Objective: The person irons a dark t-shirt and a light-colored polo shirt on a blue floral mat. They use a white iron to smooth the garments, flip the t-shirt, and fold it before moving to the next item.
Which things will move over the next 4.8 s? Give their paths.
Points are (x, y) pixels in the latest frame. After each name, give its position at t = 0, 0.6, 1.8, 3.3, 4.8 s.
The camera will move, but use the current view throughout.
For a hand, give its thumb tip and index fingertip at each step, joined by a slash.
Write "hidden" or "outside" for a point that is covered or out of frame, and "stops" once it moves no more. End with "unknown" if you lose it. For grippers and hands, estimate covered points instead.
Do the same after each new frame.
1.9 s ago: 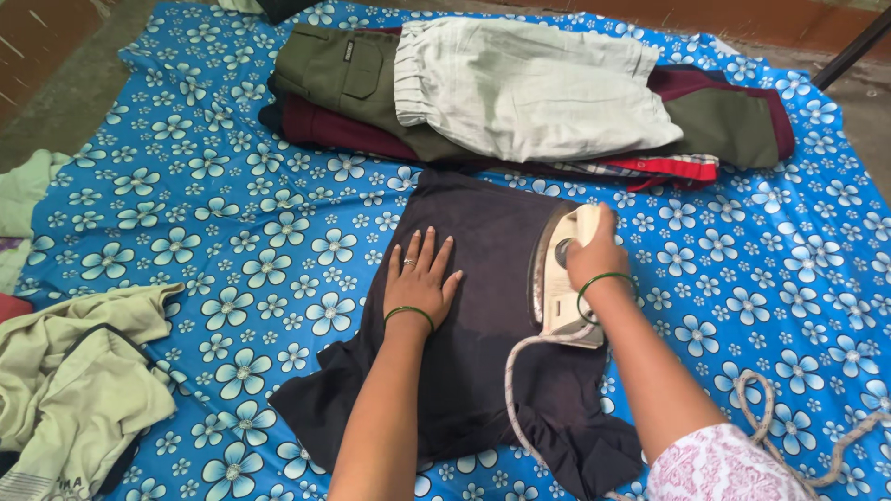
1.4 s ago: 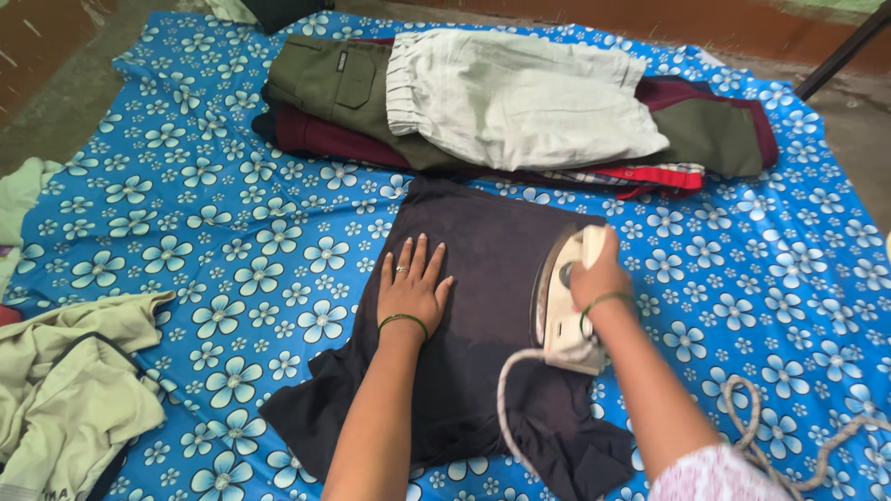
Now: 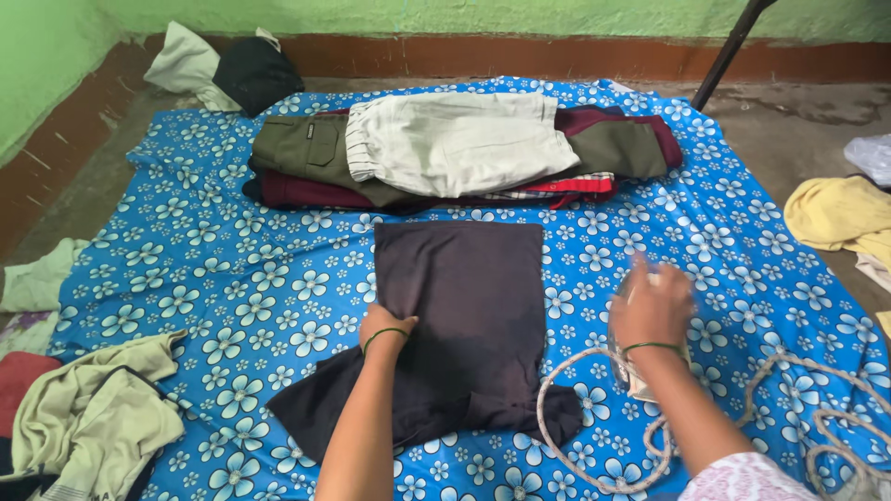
dark t-shirt: (457, 334) (459, 354) hidden (680, 483) (589, 206)
cream polo shirt: (100, 417) (100, 417) (100, 417) (100, 417) (69, 428)
left hand: (416, 320)/(377, 314) (481, 326)/(443, 342) (621, 393)/(594, 349) (365, 314)/(373, 296) (168, 413)/(133, 394)
right hand: (615, 304)/(637, 261) (469, 365)/(488, 336) (585, 327)/(590, 301) (693, 341)/(665, 291) (441, 304)/(440, 279)

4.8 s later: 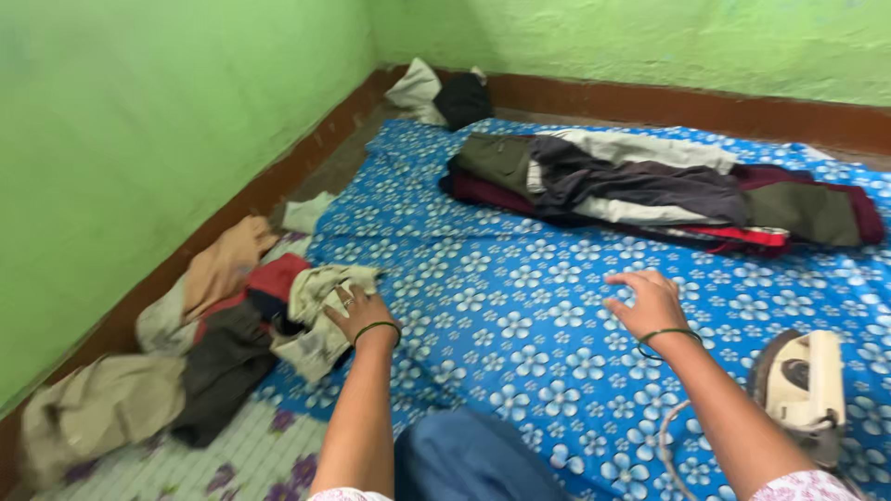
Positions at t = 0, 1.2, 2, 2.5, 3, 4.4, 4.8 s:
cream polo shirt: (323, 315) (567, 243) outside outside (783, 294) (742, 341) (706, 366)
left hand: (390, 321)/(372, 302) (562, 132)/(564, 128) outside/(784, 236) (801, 232)/(773, 221) (688, 215)/(693, 227) (644, 274)/(617, 297) (626, 290)/(648, 313)
right hand: (606, 304)/(609, 284) (614, 227)/(599, 226) outside/(890, 217) outside/(852, 229) (843, 236)/(780, 242) (732, 310)/(709, 314) (684, 338)/(653, 343)

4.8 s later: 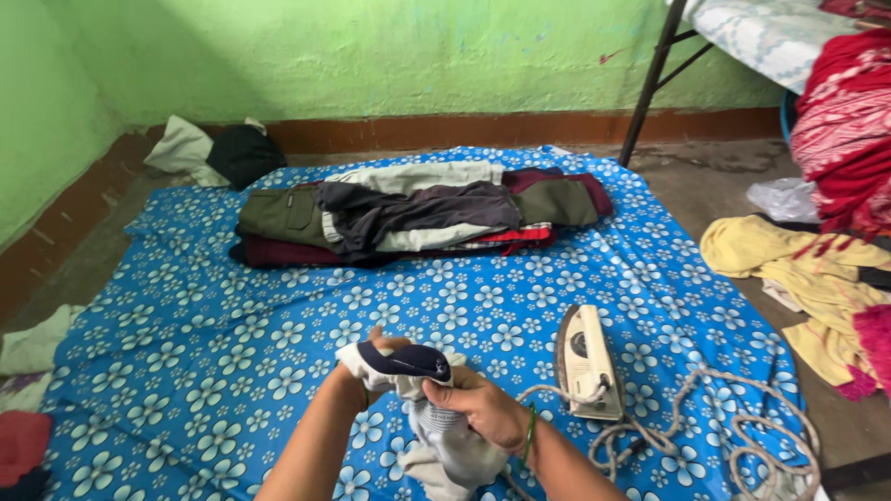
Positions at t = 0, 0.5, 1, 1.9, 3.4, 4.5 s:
cream polo shirt: (439, 415) (408, 391) (425, 402) (432, 352) (484, 357) (449, 329)
left hand: (396, 334)/(430, 345) (375, 340)/(396, 289) (409, 349)/(441, 330) (319, 295)/(328, 288) (403, 362)/(381, 412) (417, 276)/(427, 239)
right hand: (429, 384)/(409, 394) (451, 392)/(431, 358) (459, 382)/(472, 311) (501, 334)/(506, 323) (455, 376)/(447, 364) (499, 342)/(451, 346)

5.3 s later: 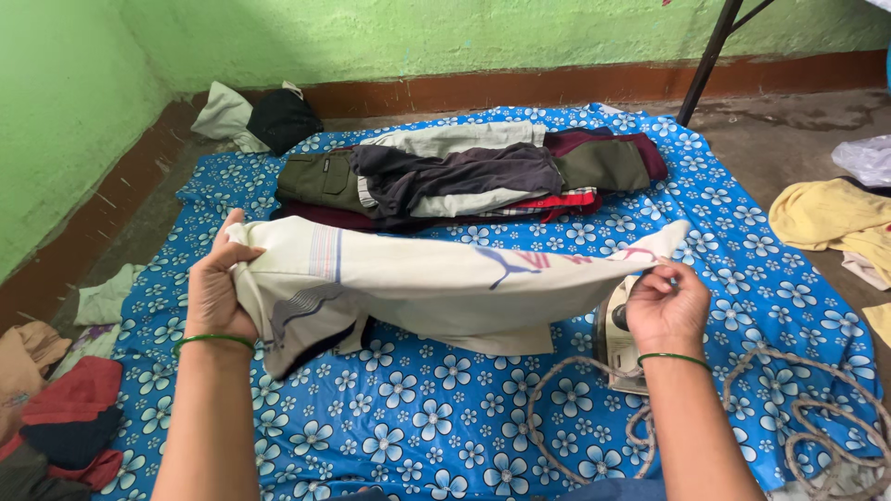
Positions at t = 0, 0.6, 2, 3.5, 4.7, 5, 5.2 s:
cream polo shirt: (439, 283) (417, 357) (410, 331) (423, 287) (431, 321) (430, 327) (430, 329)
left hand: (256, 251)/(243, 203) (275, 355)/(274, 360) (284, 336)/(258, 352) (276, 234)/(264, 253) (255, 389)/(250, 366) (247, 392)/(242, 381) (246, 384)/(241, 382)
right hand: (667, 255)/(675, 257) (564, 330)/(549, 309) (568, 320)/(561, 309) (569, 249)/(573, 208) (568, 363)/(582, 345) (566, 380)/(580, 369) (562, 375)/(579, 366)

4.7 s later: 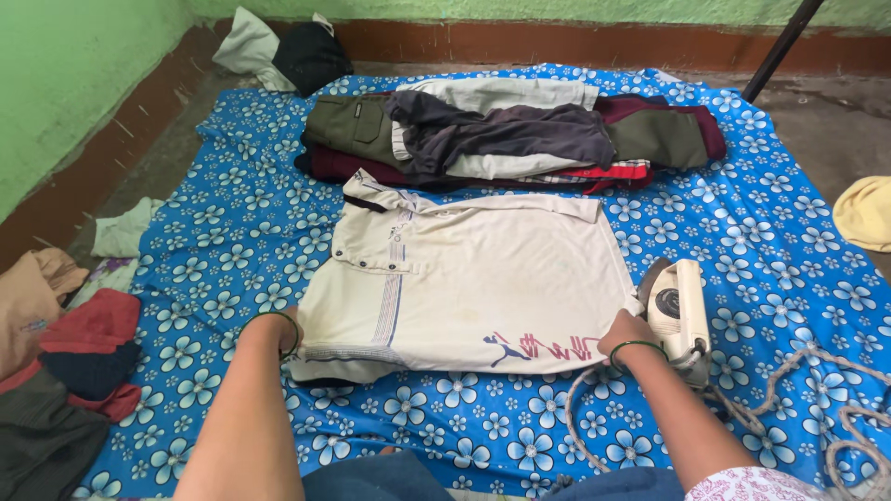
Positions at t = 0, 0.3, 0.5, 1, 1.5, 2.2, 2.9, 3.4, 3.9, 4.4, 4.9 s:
white corded iron: (677, 315) (677, 315) (677, 315) (673, 324) (705, 271) (472, 343) (371, 313) (364, 339) (341, 325) (336, 345) (346, 342)
cream polo shirt: (466, 285) (467, 292) (468, 295) (471, 302) (480, 325) (446, 298) (430, 282) (440, 287) (440, 291) (429, 289) (451, 293)
left hand: (283, 338)/(278, 314) (277, 340)/(272, 329) (278, 333)/(271, 330) (303, 319)/(304, 316) (319, 331)/(320, 322) (297, 360)/(293, 352) (294, 342)/(286, 344) (335, 375)/(312, 377) (321, 369)/(305, 374) (292, 361)/(280, 368) (313, 353)/(299, 322)
right hand: (606, 342)/(621, 324) (604, 359)/(619, 349) (603, 354)/(619, 347) (673, 317)/(709, 295) (713, 279)/(735, 248) (485, 334)/(480, 302) (363, 303)/(375, 285) (357, 333)/(372, 308) (335, 321)/(344, 296) (329, 342)/(343, 317) (342, 338)/(359, 315)

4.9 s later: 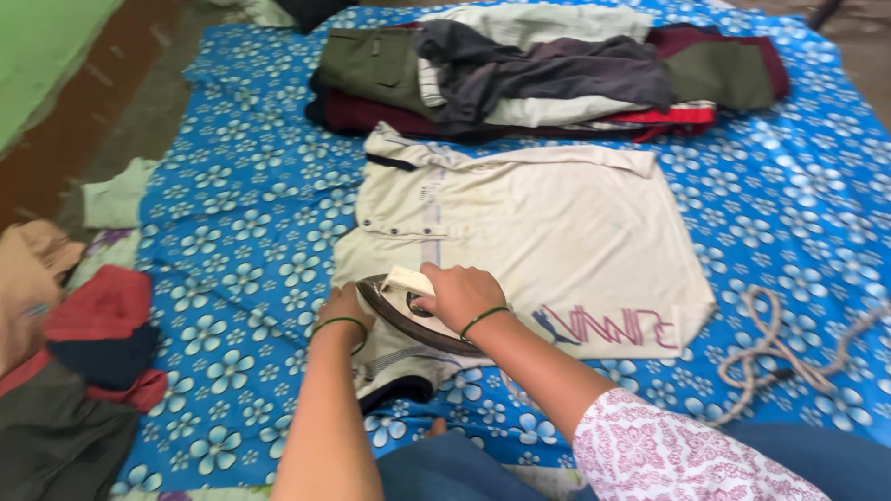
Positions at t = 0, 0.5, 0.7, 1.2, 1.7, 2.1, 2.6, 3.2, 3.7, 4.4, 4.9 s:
white corded iron: (418, 309) (497, 303) (516, 308) (595, 255) (578, 291) (518, 255) (520, 280) (514, 243) (606, 245) (608, 287) (567, 281)
left hand: (372, 317)/(353, 285) (407, 321)/(409, 283) (437, 320)/(441, 277) (465, 330)/(449, 271) (470, 352)/(450, 273) (472, 370)/(454, 268) (475, 368)/(455, 268) (473, 366)/(456, 266) (474, 370)/(459, 268) (469, 368)/(458, 268) (475, 367)/(467, 267)
right hand: (415, 305)/(431, 279) (498, 295)/(521, 282) (518, 300)/(543, 286) (598, 240)/(628, 236) (576, 278)/(600, 268) (515, 240)/(542, 232) (517, 267)/(545, 261) (511, 225)/(539, 220) (604, 225)/(636, 220) (604, 266)/(637, 264) (570, 258)/(594, 257)

